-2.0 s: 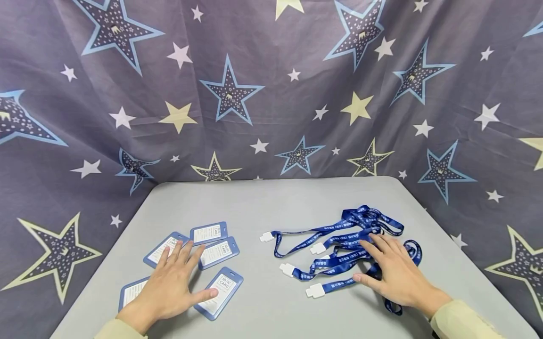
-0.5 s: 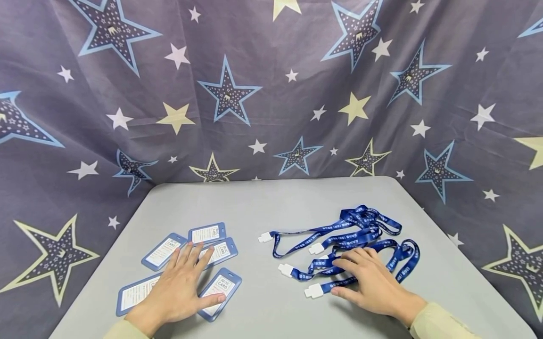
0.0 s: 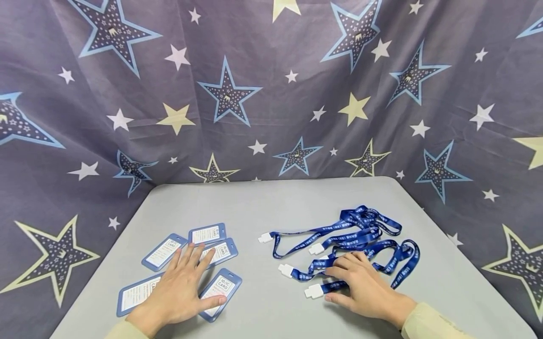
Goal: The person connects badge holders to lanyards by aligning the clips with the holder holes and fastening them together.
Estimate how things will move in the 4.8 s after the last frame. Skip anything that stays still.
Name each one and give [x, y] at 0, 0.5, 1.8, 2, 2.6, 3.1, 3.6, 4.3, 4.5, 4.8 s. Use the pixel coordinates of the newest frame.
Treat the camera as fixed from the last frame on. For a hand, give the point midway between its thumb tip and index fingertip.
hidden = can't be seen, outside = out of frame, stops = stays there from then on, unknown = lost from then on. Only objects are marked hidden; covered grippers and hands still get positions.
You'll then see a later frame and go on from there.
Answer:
left hand: [214, 270] [215, 271] [218, 276] [218, 278] [219, 285] [216, 291] stops
right hand: [317, 283] [311, 288] [308, 290] [309, 291] [307, 288] stops

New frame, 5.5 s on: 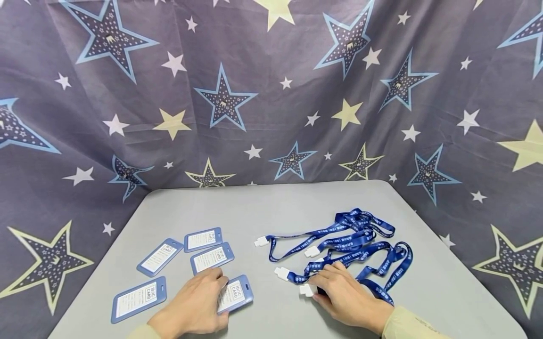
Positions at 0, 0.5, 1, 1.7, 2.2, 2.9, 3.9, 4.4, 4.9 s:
blue badge holder: [229, 296] [233, 296] [236, 297] [242, 297] [245, 297] [249, 298] [251, 298] stops
left hand: [220, 299] [223, 299] [228, 297] [234, 297] [238, 297] [241, 297] [243, 299] stops
right hand: [303, 289] [302, 288] [301, 288] [300, 287] [298, 287] [296, 288] [292, 289] [291, 292] [289, 293]

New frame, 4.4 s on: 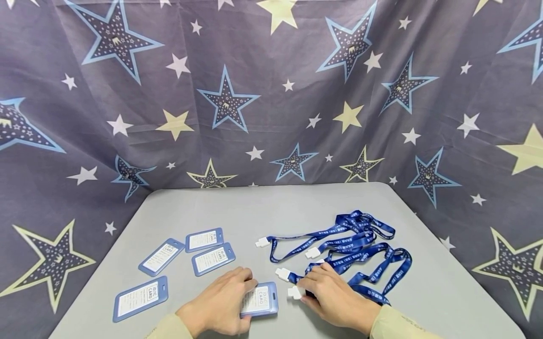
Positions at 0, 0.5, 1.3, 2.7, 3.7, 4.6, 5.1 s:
blue lanyard with white clip: [373, 279] [373, 279] [371, 280] [367, 280] [367, 281] [364, 282] [363, 283]
right hand: [292, 292] [290, 293] [288, 293] [284, 296] stops

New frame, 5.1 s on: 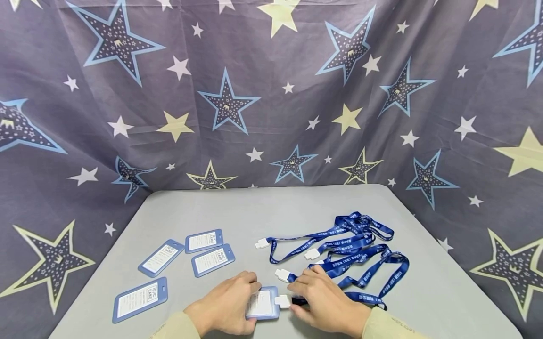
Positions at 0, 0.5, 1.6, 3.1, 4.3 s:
left hand: [250, 304] [249, 299] [249, 292] [245, 296] [246, 299]
right hand: [281, 297] [282, 294] [282, 294] [282, 281] [279, 274]

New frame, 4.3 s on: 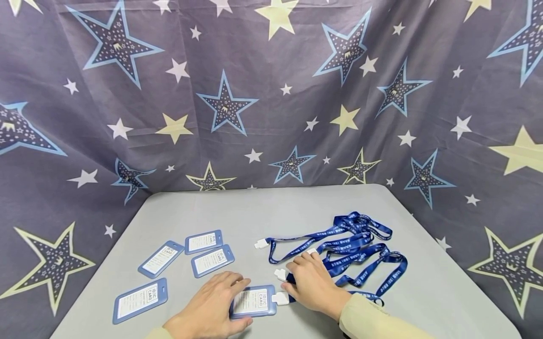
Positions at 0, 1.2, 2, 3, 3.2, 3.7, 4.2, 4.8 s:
left hand: [245, 298] [245, 298] [241, 292] [230, 278] [228, 276] [225, 272] [221, 267] [215, 263]
right hand: [278, 274] [280, 280] [286, 283] [287, 286] stops

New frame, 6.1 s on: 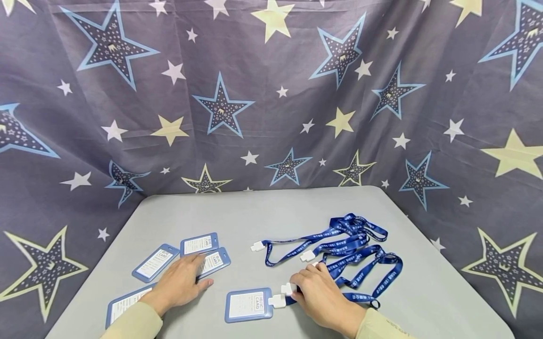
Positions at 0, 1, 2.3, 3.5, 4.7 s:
blue badge holder: [211, 263] [212, 266] [208, 275] [228, 278] [240, 286]
left hand: [203, 266] [202, 267] [195, 282] [219, 280] [229, 287]

